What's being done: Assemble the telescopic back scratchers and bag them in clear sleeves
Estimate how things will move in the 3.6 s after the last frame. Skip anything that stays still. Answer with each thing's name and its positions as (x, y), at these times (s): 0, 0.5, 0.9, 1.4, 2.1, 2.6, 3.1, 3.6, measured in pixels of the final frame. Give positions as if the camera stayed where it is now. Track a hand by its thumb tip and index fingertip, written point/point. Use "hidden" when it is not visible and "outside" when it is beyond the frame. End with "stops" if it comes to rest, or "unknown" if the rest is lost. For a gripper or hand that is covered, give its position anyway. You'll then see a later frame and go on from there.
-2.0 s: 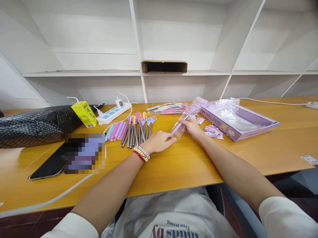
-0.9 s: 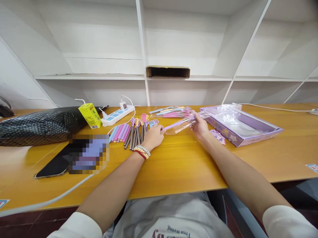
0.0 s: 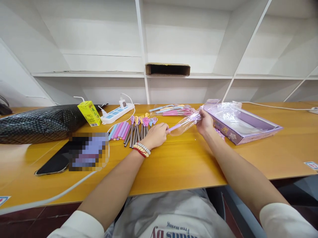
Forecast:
purple-claw telescopic back scratcher: (184, 123) (158, 97) (184, 113) (182, 119) (177, 125) (174, 127) (177, 126) (180, 124)
purple handle grip: (173, 128) (152, 110) (173, 120) (172, 123) (167, 128) (167, 130) (167, 130) (169, 128)
clear plastic sleeve: (191, 120) (193, 118) (181, 134) (177, 140) stops
left hand: (168, 131)/(168, 132) (149, 116)/(150, 115) (166, 125)/(166, 123) (169, 127)/(167, 129) (166, 130)/(167, 129) (170, 130)/(169, 130) (171, 131)/(166, 133) (171, 131)/(170, 129)
right hand: (202, 107)/(201, 112) (195, 113)/(197, 116) (182, 128)/(187, 126) unknown

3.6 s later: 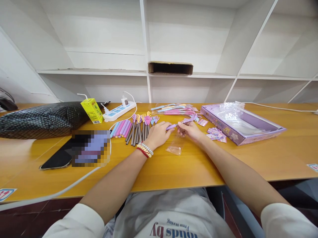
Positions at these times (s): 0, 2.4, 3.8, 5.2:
purple-claw telescopic back scratcher: (182, 123) (177, 110) (168, 113) (175, 115)
purple handle grip: (171, 127) (128, 108) (124, 112) (149, 116)
left hand: (173, 129)/(172, 128) (128, 111)/(129, 107) (115, 111)/(111, 109) (142, 112)/(142, 122)

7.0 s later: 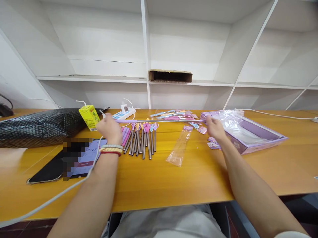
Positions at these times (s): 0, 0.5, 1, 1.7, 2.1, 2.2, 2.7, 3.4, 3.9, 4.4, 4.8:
purple-claw telescopic back scratcher: (161, 121) (177, 127) (179, 127) (168, 117) (165, 120) (166, 120) (173, 124) (172, 125) (174, 122) (189, 128) (191, 131)
purple handle grip: hidden (162, 126) (164, 128) (109, 117) (103, 121) (103, 121) (106, 122) (105, 125) (143, 121) (178, 135) (179, 138)
right hand: (206, 116)/(206, 125) (184, 125)/(188, 134) (189, 120)/(187, 124) (238, 113)/(238, 116) (239, 113)/(237, 115) (240, 113)/(236, 114) (258, 118)/(241, 115) (256, 121)/(243, 116) (216, 113)/(209, 115) (194, 122)/(197, 118) (185, 124)/(188, 135)

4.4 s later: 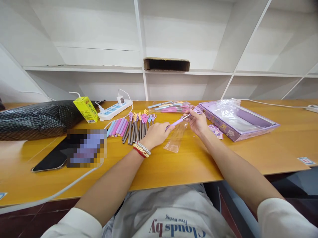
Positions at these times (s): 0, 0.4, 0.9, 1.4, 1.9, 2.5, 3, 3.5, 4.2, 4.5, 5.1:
purple-claw telescopic back scratcher: (185, 117) (187, 120) (191, 119) (189, 121) (192, 119) (193, 117) (202, 115) (204, 110) (206, 104) (214, 107) (219, 94)
purple handle grip: (174, 124) (175, 126) (178, 128) (176, 131) (180, 128) (179, 127) (178, 128) (176, 126) (175, 124) (168, 128) (174, 128)
left hand: (173, 127)/(168, 131) (179, 129)/(175, 128) (189, 135)/(178, 129) (186, 137)/(178, 138) (182, 135)/(177, 128) (188, 135)/(179, 132) (183, 133)/(174, 134) (177, 128)/(173, 130) (181, 130)/(174, 125) (176, 128)/(168, 134) (181, 130)/(178, 129)
right hand: (190, 110)/(193, 108) (181, 112)/(184, 123) (180, 117)/(192, 123) (177, 121)/(190, 124) (180, 119)/(193, 123) (184, 112)/(194, 121) (211, 97)/(214, 113) (198, 105)/(199, 115) (178, 112)/(189, 116) (196, 103)/(206, 111) (178, 114)/(188, 120)

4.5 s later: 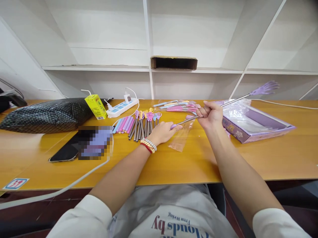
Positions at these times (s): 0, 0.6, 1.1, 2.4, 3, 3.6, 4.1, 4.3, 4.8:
purple-claw telescopic back scratcher: (222, 106) (228, 92) (230, 93) (229, 100) (229, 95) (232, 96) (234, 97) (234, 98) (229, 96)
purple handle grip: (172, 127) (179, 127) (180, 126) hidden hidden hidden hidden hidden hidden
left hand: (181, 127)/(172, 132) (186, 129)/(182, 128) (186, 128)/(180, 134) (186, 129)/(184, 126) (188, 128)/(182, 127) (189, 130)/(179, 130) (189, 131)/(184, 126) (186, 130)/(180, 128) (191, 130)/(178, 136)
right hand: (203, 101)/(212, 110) (183, 113)/(194, 119) (185, 112)/(197, 117) (190, 111)/(198, 117) (193, 108)/(201, 114) (192, 109)/(199, 116) (199, 107)/(204, 115) (195, 109)/(200, 117) (197, 107)/(201, 116)

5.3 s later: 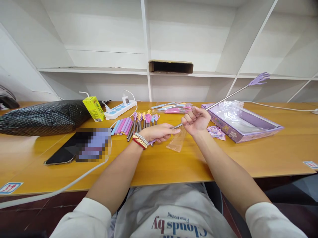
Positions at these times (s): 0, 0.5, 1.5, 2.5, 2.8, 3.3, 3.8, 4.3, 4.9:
purple-claw telescopic back scratcher: (219, 102) (224, 105) (233, 90) (229, 82) (227, 75) (199, 96) (195, 100) (193, 102) (194, 105)
purple handle grip: hidden hidden hidden (166, 129) (158, 128) (158, 118) hidden hidden hidden
left hand: (183, 132)/(172, 133) (177, 125)/(176, 127) (185, 130)/(177, 131) (169, 124)/(170, 130) (166, 116)/(167, 117) (165, 118)/(164, 117) unknown
right hand: (195, 108)/(199, 117) (199, 108)/(202, 116) (189, 110)/(195, 118) (201, 104)/(206, 112) (200, 102)/(200, 111) (190, 108)/(189, 119) (186, 112)/(187, 123) (185, 114)/(186, 123) (185, 114)/(187, 122)

